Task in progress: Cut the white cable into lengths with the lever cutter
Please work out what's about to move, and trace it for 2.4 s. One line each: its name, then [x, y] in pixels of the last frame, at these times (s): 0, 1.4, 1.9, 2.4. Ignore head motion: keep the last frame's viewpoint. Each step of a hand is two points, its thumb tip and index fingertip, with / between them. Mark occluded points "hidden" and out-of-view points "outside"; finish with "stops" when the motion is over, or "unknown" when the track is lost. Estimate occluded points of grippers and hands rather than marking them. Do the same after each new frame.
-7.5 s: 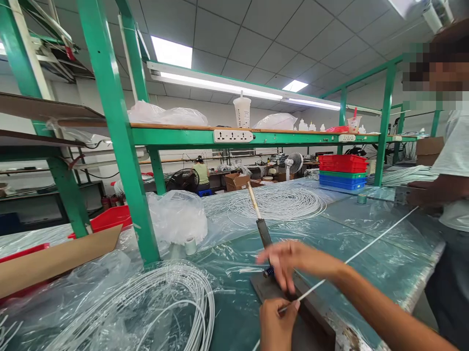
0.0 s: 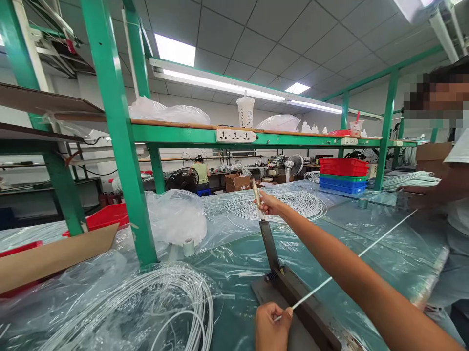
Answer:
white cable: [296, 305] [284, 308] [281, 305] [269, 297]
metal lever cutter with long handle: [265, 225] hidden [283, 237] [261, 229]
left hand: [288, 307]/[283, 324] [283, 304]/[278, 327] [284, 312]/[288, 321] [270, 303]/[275, 310]

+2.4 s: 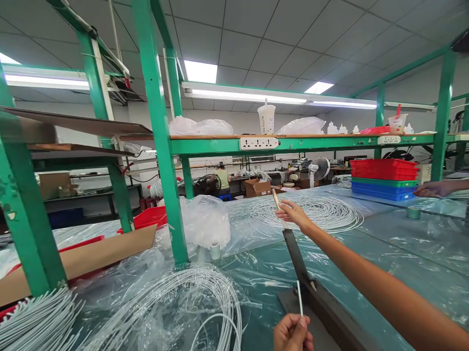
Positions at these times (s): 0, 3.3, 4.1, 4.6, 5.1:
white cable: [300, 306] [335, 327] [325, 324] stops
metal lever cutter with long handle: [288, 234] [294, 234] [300, 232] [364, 302] [363, 298]
left hand: [303, 313]/[308, 321] [335, 329]/outside [319, 324]/[320, 344] stops
right hand: [280, 203]/[279, 202] [304, 281]/[290, 283] [300, 183]/[290, 199] [455, 336]/[405, 301] unknown

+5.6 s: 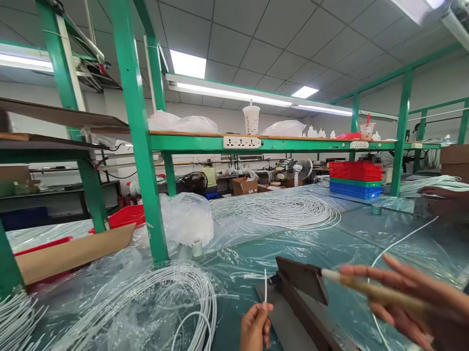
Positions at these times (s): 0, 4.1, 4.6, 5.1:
white cable: [265, 295] [293, 313] [301, 309] [306, 308]
metal lever cutter with long handle: [314, 278] [267, 229] stops
right hand: [372, 240]/[336, 257] [247, 321]/[251, 345] unknown

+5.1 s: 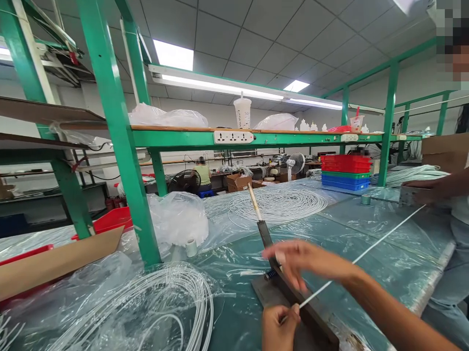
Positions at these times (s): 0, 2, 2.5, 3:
white cable: [303, 304] [285, 301] [271, 292] [260, 284]
metal lever cutter with long handle: [262, 225] hidden [279, 233] [259, 228]
left hand: [299, 300]/[303, 323] [285, 298]/[283, 319] [273, 296]/[280, 306] [260, 287]/[265, 291]

